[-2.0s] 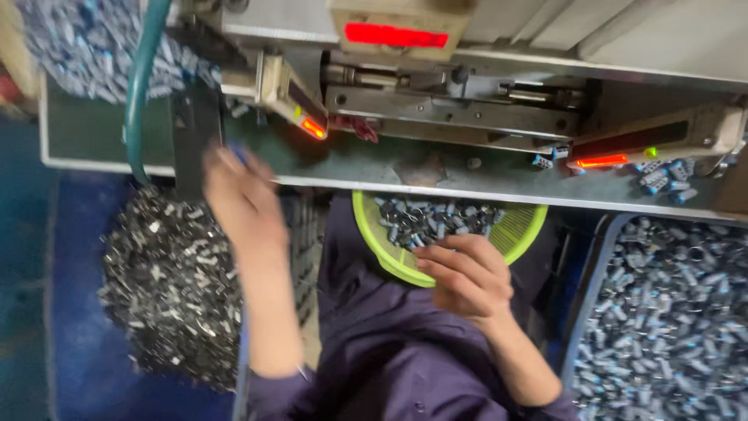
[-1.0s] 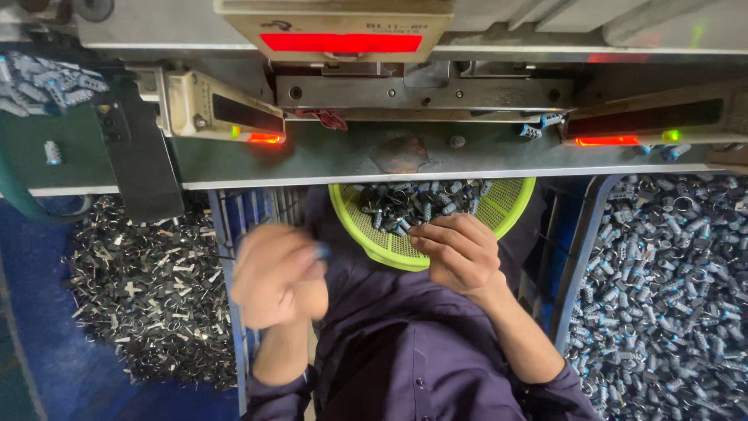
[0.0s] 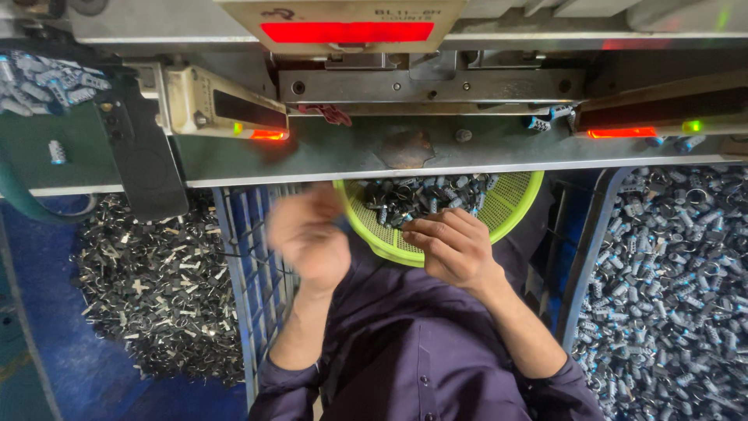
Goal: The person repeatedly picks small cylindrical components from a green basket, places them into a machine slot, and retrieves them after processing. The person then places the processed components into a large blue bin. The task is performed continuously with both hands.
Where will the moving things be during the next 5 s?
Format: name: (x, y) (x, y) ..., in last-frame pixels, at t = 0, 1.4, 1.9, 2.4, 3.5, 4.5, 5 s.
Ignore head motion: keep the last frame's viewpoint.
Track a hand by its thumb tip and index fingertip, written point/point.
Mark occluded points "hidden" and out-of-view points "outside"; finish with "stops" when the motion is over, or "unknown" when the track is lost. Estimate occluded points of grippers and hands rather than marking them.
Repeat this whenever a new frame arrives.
gray cylinder with blue cap: hidden (423, 229) (427, 236) (450, 206) (439, 55) hidden hidden
gray cylinder with blue cap: hidden hidden hidden hidden hidden (434, 214) (453, 45)
small metal key with ring: hidden (404, 238) (392, 240) (380, 241) hidden hidden hidden
left hand: (315, 212)/(300, 210) (406, 243)/(400, 232) (406, 263)/(413, 257) (379, 239)/(386, 238) (394, 250)/(395, 258) (280, 297)/(287, 274) (343, 250)/(364, 247)
right hand: (426, 232)/(410, 233) (426, 233)/(435, 217) (432, 237)/(445, 222) (446, 208)/(471, 194) (473, 112)/(447, 105) (429, 214)/(460, 195) (461, 46)/(465, 44)

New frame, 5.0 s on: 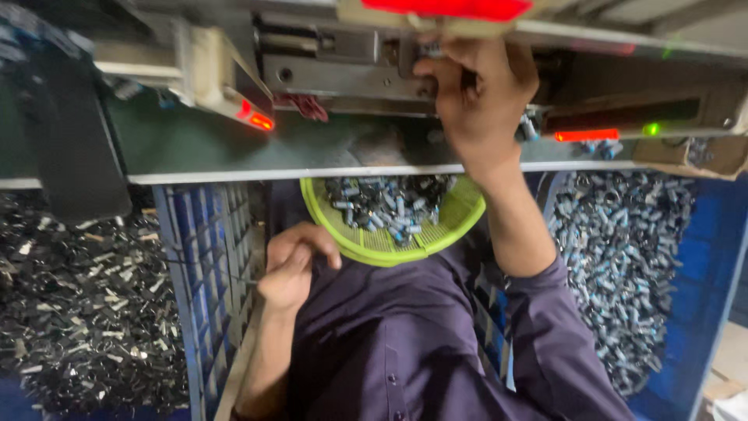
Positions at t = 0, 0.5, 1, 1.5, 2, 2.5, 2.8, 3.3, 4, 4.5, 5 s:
gray cylinder with blue cap: hidden hidden hidden (382, 226) (400, 210) (415, 59) (414, 58) (414, 56) hidden hidden hidden
gray cylinder with blue cap: hidden hidden hidden hidden hidden (361, 226) (362, 223) (379, 222) (394, 224) (427, 71) (416, 57)
small metal key with ring: hidden hidden hidden (372, 250) (348, 249) hidden hidden hidden hidden hidden hidden
small metal key with ring: hidden hidden hidden hidden hidden hidden hidden (351, 235) (184, 341) hidden hidden
left hand: (311, 250)/(330, 247) (390, 206)/(385, 200) (380, 218)/(383, 203) (370, 234)/(382, 228) (359, 247)/(357, 245) (340, 243)/(345, 238) (337, 238)/(340, 233) (364, 232)/(361, 225) (257, 310)/(292, 296) (337, 249)/(344, 237) (387, 193)/(383, 182)
right hand: (436, 52)/(444, 50) (427, 173)/(427, 163) (397, 217)/(395, 198) (393, 232)/(399, 216) (403, 213)/(413, 201) (447, 61)/(430, 46) (409, 182)/(407, 161) (391, 220)/(398, 212) (401, 217)/(402, 210) (451, 79)/(458, 75) (451, 74)/(431, 58)

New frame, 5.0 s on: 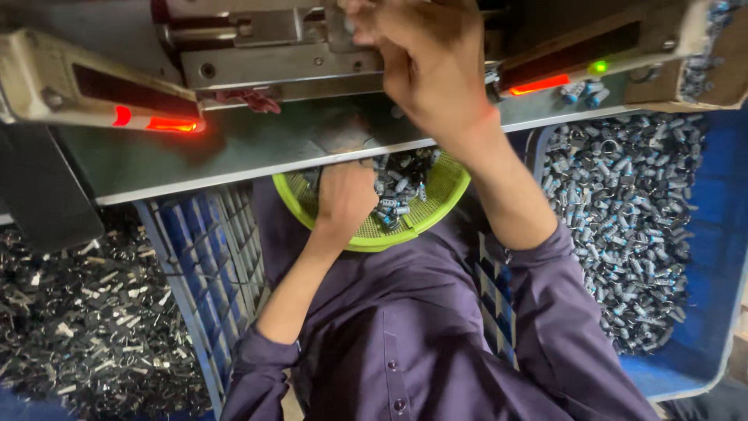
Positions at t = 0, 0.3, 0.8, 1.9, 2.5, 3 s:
gray cylinder with blue cap: hidden hidden (380, 215) (364, 17) stops
gray cylinder with blue cap: hidden hidden hidden hidden (350, 213) (376, 198)
left hand: (370, 175)/(365, 164) (368, 204)/(372, 196) (366, 227)/(364, 209) (344, 233)/(348, 244) (346, 220)/(334, 207) (327, 259)/(328, 243)
right hand: (389, 36)/(358, 21) (405, 173)/(404, 171) (388, 210)/(398, 202) (386, 15)/(371, 11) (366, 214)/(367, 208) (379, 200)/(392, 184)

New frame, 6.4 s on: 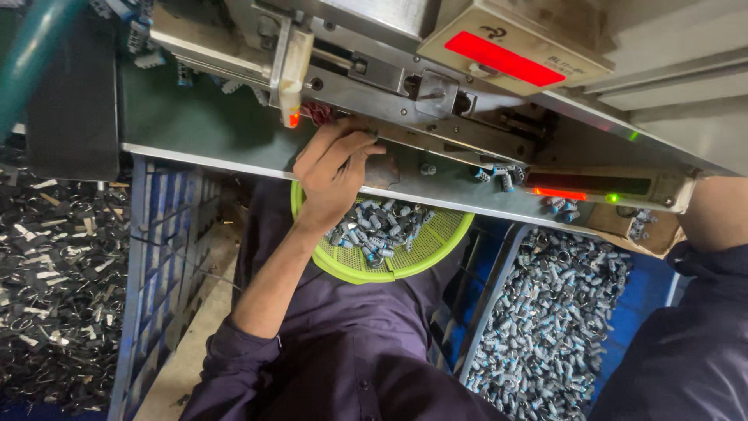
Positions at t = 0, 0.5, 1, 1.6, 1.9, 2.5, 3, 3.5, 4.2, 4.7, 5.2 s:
gray cylinder with blue cap: hidden hidden hidden hidden (383, 219) (385, 246) (407, 235) (442, 157) (437, 100) (437, 100) hidden
gray cylinder with blue cap: hidden hidden hidden hidden hidden hidden hidden hidden hidden (355, 241) (382, 234)
small metal key with ring: hidden hidden hidden hidden hidden (364, 247) (354, 228) hidden hidden hidden hidden
left hand: (367, 139)/(367, 135) (383, 145)/(386, 122) (365, 192)/(375, 181) (344, 240)/(347, 232) (348, 236)/(344, 234) (372, 248)/(368, 244) (338, 234)/(346, 228) (349, 246)/(348, 253) (323, 248)/(333, 252) (346, 240)/(340, 225) (219, 268)/(249, 262)

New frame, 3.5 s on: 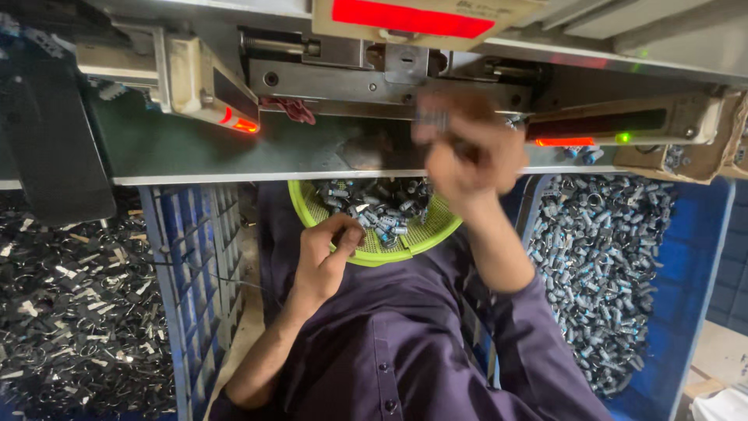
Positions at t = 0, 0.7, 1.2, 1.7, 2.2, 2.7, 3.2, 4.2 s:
gray cylinder with blue cap: (431, 119) (414, 57) (414, 57) hidden hidden hidden hidden hidden
gray cylinder with blue cap: hidden hidden (365, 222) (392, 210) (413, 53) (406, 56) (398, 59) hidden
gray cylinder with blue cap: hidden hidden hidden hidden hidden (397, 203) (382, 218) (405, 206)
left hand: (358, 230)/(360, 237) (326, 240)/(340, 241) (350, 226)/(341, 212) (223, 280)/(252, 268) (391, 209)/(390, 193) (394, 206)/(398, 196) (378, 227)/(368, 215) (351, 251)/(354, 237)
right hand: (440, 118)/(444, 110) (387, 196)/(380, 187) (366, 224)/(367, 209) (385, 212)/(400, 192) (428, 48)/(432, 53) (427, 198)/(423, 198) (381, 226)/(392, 203) (410, 204)/(418, 193)

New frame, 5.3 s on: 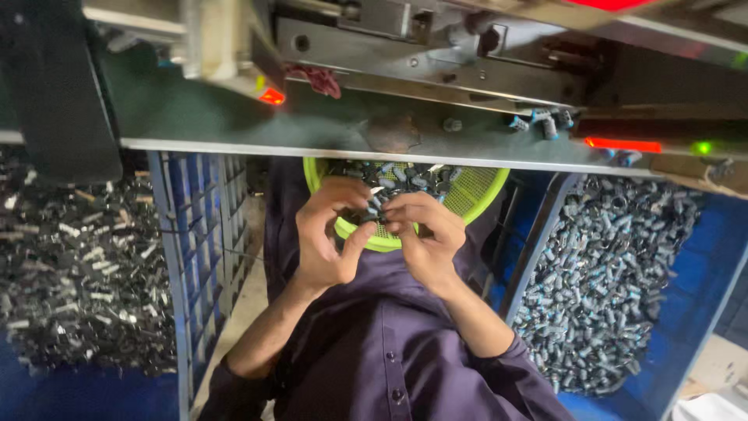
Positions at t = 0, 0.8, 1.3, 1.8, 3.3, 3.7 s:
gray cylinder with blue cap: (378, 210) (446, 61) (425, 33) (425, 33) hidden hidden
gray cylinder with blue cap: hidden hidden hidden hidden (416, 11) (418, 29)
left hand: (374, 224)/(366, 207) (378, 218)/(371, 205) (376, 184)/(372, 180) (382, 191)/(385, 182) (426, 196)/(433, 180) (406, 232)/(420, 233)
right hand: (396, 211)/(397, 208) (459, 94)/(458, 88) (468, 112)/(468, 94) (412, 205)/(404, 186) (466, 50)/(457, 39) (441, 216)/(435, 200)

